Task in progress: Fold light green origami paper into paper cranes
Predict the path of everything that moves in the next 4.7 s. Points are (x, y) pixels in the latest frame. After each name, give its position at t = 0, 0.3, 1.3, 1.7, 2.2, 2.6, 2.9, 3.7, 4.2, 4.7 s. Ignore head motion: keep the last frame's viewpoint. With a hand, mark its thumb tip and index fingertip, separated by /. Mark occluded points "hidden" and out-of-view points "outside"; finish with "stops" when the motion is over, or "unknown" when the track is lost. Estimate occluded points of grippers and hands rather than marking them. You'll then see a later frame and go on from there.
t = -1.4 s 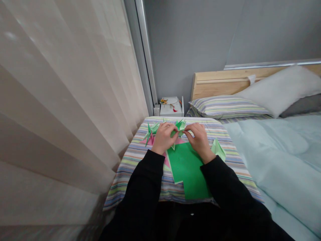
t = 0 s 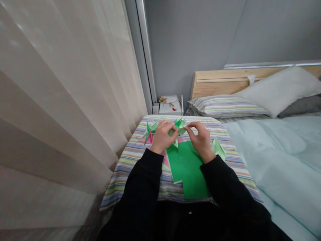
left hand: (177, 130)/(176, 133) (176, 130)/(176, 133) (180, 131)/(179, 133) (179, 131)/(178, 134) (179, 131)/(178, 135) (179, 131)/(178, 134) (179, 131)/(178, 134) (180, 130)/(180, 129) stops

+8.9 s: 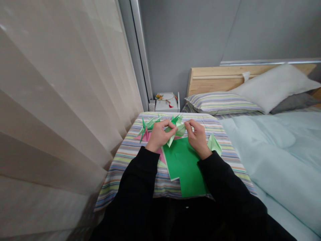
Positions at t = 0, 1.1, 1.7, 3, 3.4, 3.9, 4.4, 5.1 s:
light green creased origami paper: (177, 131) (176, 132) (178, 129) (181, 133) (181, 133) (181, 137) stops
left hand: (176, 128)/(175, 131) (176, 127)/(174, 129) (180, 125)/(179, 124) (187, 117)/(187, 119) (186, 114)/(185, 116) (190, 120)/(187, 120) (187, 118)/(186, 120) (189, 117)/(187, 118)
right hand: (186, 122)/(186, 130) (178, 128)/(181, 132) (181, 125)/(182, 128) (184, 124)/(186, 130) stops

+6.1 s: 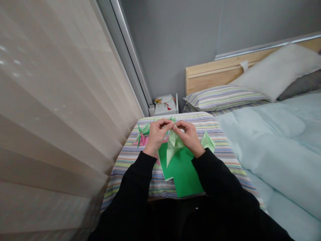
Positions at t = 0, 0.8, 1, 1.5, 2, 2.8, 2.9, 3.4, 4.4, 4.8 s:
light green creased origami paper: (173, 142) (173, 143) (169, 137) (168, 136) (167, 132) (172, 136) stops
left hand: (175, 123)/(173, 124) (175, 121)/(174, 124) (171, 118)/(170, 120) (170, 120)/(169, 121) (167, 121)/(166, 122) (171, 127)/(170, 122) (171, 128)/(169, 122) (171, 127)/(166, 128) (172, 126)/(168, 128) (172, 127)/(169, 128)
right hand: (171, 126)/(173, 130) (172, 127)/(174, 130) (170, 130)/(173, 134) (170, 132)/(174, 136) (170, 133)/(170, 131) (172, 129)/(172, 126) (172, 129)/(172, 129) (169, 130)/(171, 124) stops

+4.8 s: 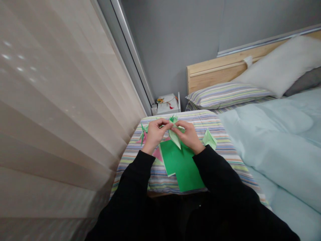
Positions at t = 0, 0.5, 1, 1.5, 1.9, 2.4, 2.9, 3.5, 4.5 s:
light green creased origami paper: (175, 135) (175, 136) (175, 139) (172, 135) (169, 132) (171, 127) (168, 127) (169, 128) (171, 133)
left hand: (173, 124)/(171, 126) (173, 123)/(170, 124) (174, 124)/(172, 125) (170, 120)/(169, 121) (166, 119)/(165, 120) (172, 130)/(168, 121) (164, 130)/(164, 124) (165, 130)/(163, 124) (165, 133)/(165, 126)
right hand: (170, 127)/(174, 132) (170, 128)/(174, 132) (172, 126)/(172, 129) (171, 129)/(173, 132) (170, 133)/(172, 136) (175, 124)/(176, 128) (178, 121)/(180, 123) (179, 122)/(180, 119) (178, 123)/(179, 116)

